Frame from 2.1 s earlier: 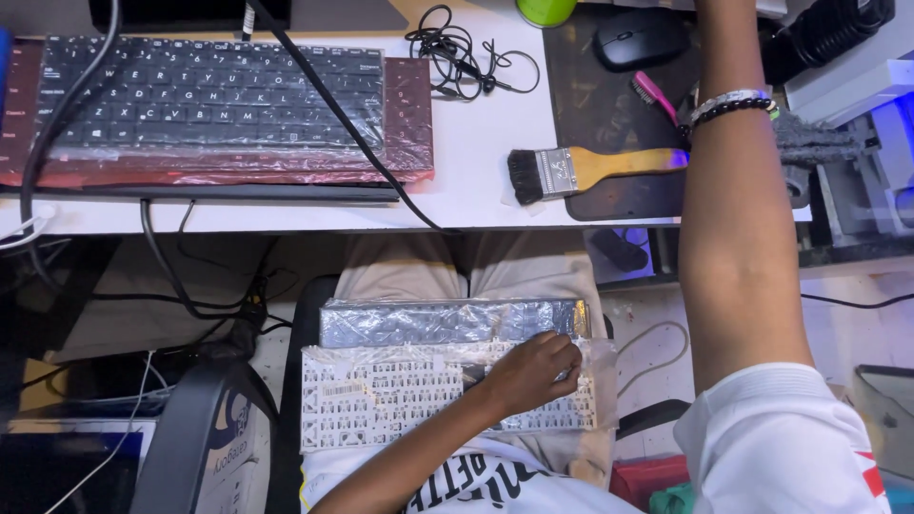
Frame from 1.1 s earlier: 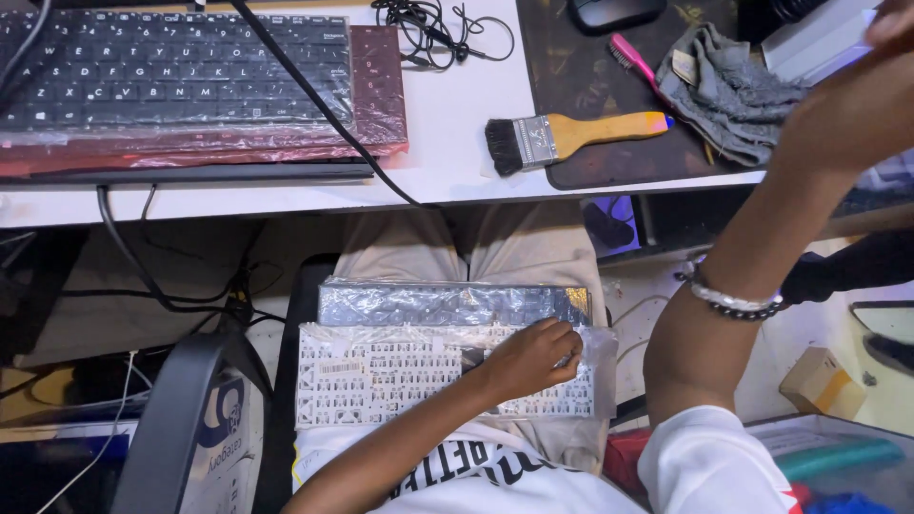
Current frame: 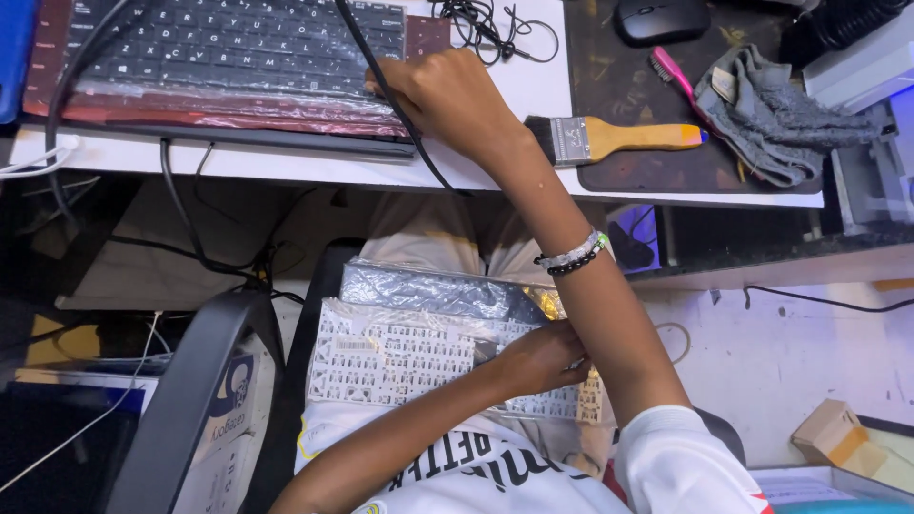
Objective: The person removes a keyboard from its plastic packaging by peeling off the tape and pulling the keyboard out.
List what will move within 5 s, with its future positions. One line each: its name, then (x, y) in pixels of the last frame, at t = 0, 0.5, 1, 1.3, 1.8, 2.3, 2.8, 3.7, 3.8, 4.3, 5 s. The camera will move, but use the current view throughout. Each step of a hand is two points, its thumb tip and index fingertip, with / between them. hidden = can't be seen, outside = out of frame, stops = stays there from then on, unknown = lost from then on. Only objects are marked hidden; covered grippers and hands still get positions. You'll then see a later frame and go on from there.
silver-backed keyboard in clear plastic sleeve: (454, 364) (455, 364) (454, 365) (457, 364) (476, 392) (469, 405) (473, 408) (481, 405) stops
left hand: (588, 366)/(580, 364) (587, 372)/(574, 372) (594, 366)/(583, 364) (594, 362)/(586, 361) (608, 373)/(600, 371) (610, 404)/(597, 399) (611, 395)/(601, 390) (623, 403)/(624, 391) (627, 402)/(619, 390) (620, 396)/(617, 391) (620, 384)/(620, 406)
right hand: (374, 86)/(395, 86) (414, 86)/(400, 71) (671, 303)/(655, 310) (751, 226)/(729, 260) (625, 370)/(590, 404) (624, 369)/(623, 376) (626, 389)/(638, 391) (634, 392)/(640, 389) (633, 390)/(637, 386) (632, 392)/(641, 388) (637, 399)/(658, 403)

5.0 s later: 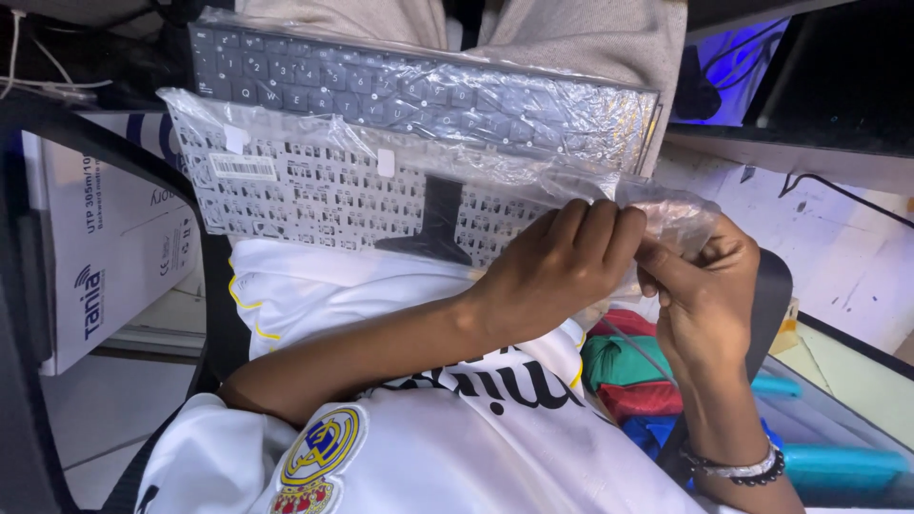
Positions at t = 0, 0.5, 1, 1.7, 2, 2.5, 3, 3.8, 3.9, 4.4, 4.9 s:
left hand: (623, 215)/(608, 248) (603, 231)/(605, 233) (608, 234)/(601, 235) (627, 231)/(620, 214) (611, 230)/(612, 224) (608, 221)/(607, 229) (613, 217)/(602, 228) (614, 221)/(598, 225) (618, 221)/(601, 225) (632, 217)/(602, 232) (627, 219)/(607, 239)
right hand: (632, 246)/(663, 257) (626, 236)/(652, 252) (623, 234)/(646, 240) (632, 226)/(646, 220) (629, 228)/(642, 221) (628, 229)/(638, 219) (627, 227)/(636, 217) (629, 226)/(634, 222) stops

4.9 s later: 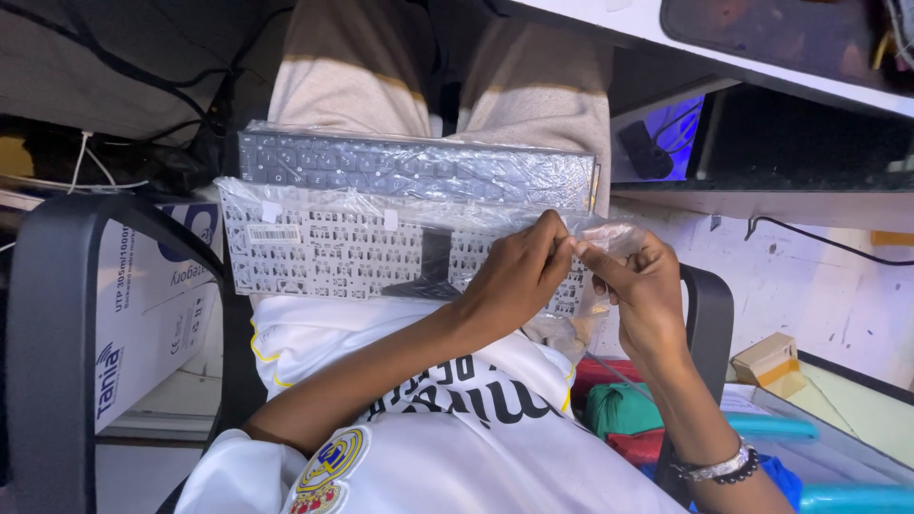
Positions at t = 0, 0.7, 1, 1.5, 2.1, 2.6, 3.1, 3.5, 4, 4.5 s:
small greyish tape piece: (574, 240) (574, 244) hidden hidden hidden hidden hidden (581, 257) stops
left hand: (570, 241)/(559, 258) (568, 239)/(557, 256) (567, 240)/(556, 255) (572, 252)/(565, 258) (573, 256)/(560, 259) (573, 258)/(571, 263) (578, 268)/(571, 263) (577, 271)/(554, 272) (573, 276)/(548, 277) (574, 276)/(548, 277)

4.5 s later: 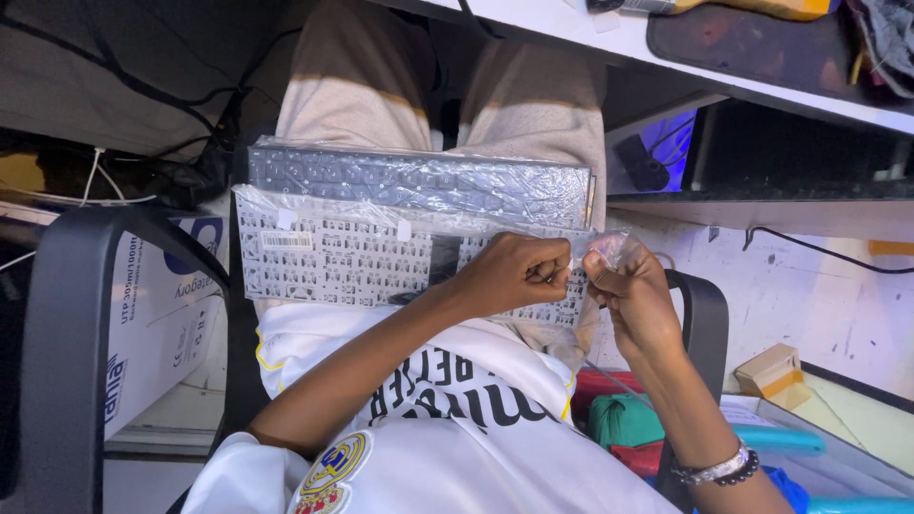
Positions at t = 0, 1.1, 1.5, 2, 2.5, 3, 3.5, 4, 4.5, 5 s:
silver-backed keyboard in clear plastic sleeve: (414, 263) (412, 263) (412, 263) (416, 264) (425, 262) (432, 259) (431, 259) (415, 266) (409, 269) (405, 237)
small greyish tape piece: (574, 263) (571, 264) (571, 263) (564, 243) (555, 219) (524, 110) outside stops
left hand: (571, 282)/(546, 282) (564, 281)/(543, 284) (565, 284)/(545, 284) (566, 294)/(544, 292) (554, 220)/(556, 214) (513, 0)/(532, 42) (529, 88)/(553, 52) (404, 203)/(405, 199) (392, 216)/(394, 215) (376, 182)/(380, 182)
right hand: (582, 249)/(589, 260) (578, 258)/(589, 262) (578, 254)/(587, 258) (587, 251)/(591, 255) (592, 241)/(598, 242) (597, 247)/(605, 243) (597, 242)/(607, 244) (583, 270)/(590, 273) (582, 295)/(611, 282) (563, 203)/(610, 149)

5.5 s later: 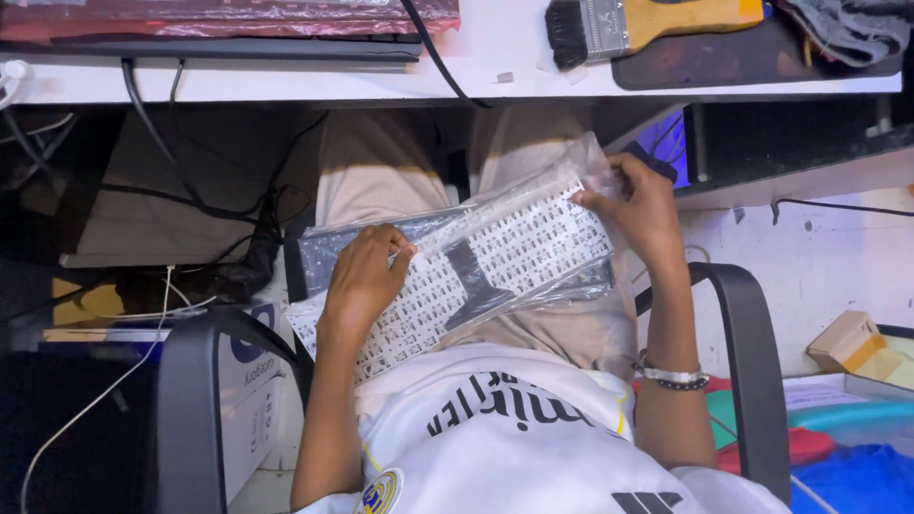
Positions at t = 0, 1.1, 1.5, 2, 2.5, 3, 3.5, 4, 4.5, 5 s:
left hand: (410, 250)/(408, 251) (550, 177)/(545, 163) (554, 176)/(547, 165) (557, 168)/(561, 153) (570, 141)/(571, 129) (569, 133)/(554, 133) (561, 171)/(559, 130) (567, 165)/(562, 132) (569, 180)/(557, 138) (575, 170)/(566, 133)
right hand: (571, 206)/(595, 170) (620, 183)/(615, 202) (594, 202)/(610, 195) (577, 175)/(597, 136) (579, 153)/(588, 135) (573, 161)/(569, 151) (580, 161)/(587, 138) (583, 167)/(598, 137) (605, 233)/(625, 210) (617, 240)/(624, 216)

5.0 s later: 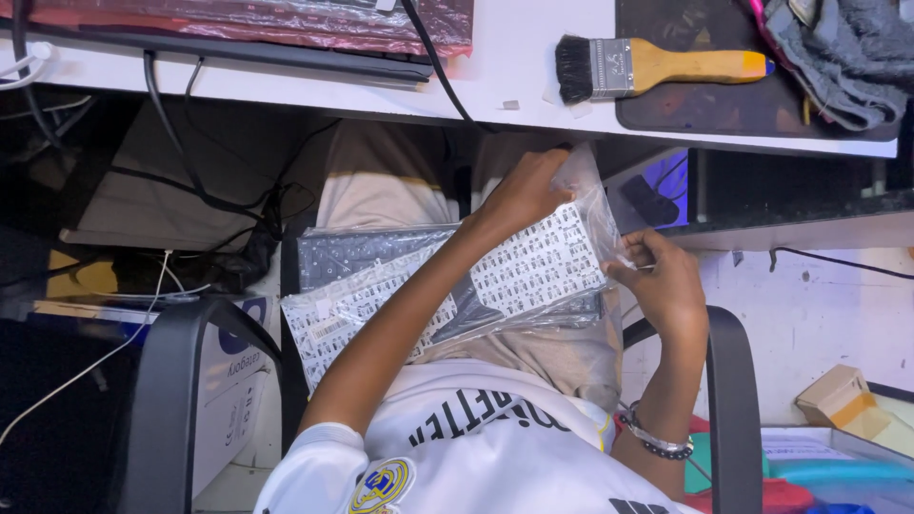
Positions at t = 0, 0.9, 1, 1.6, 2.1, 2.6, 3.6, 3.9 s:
silver-backed keyboard in clear plastic sleeve: (444, 291) (468, 328) (476, 337) (478, 353) (476, 352) (471, 354) (463, 351) (462, 353)
left hand: (573, 198)/(568, 160) (602, 255)/(588, 222) (611, 276)/(595, 242) (545, 308)/(537, 278) (540, 319)/(534, 297) (549, 317)/(541, 291) (601, 282)/(598, 268) (621, 278)/(618, 269)
right hand: (608, 271)/(618, 248) (592, 302)/(613, 320) (599, 315)/(621, 337) (609, 348)/(628, 352) (620, 363)/(639, 360) (617, 361)/(634, 342) (604, 372)/(597, 326) (600, 381)/(587, 329)

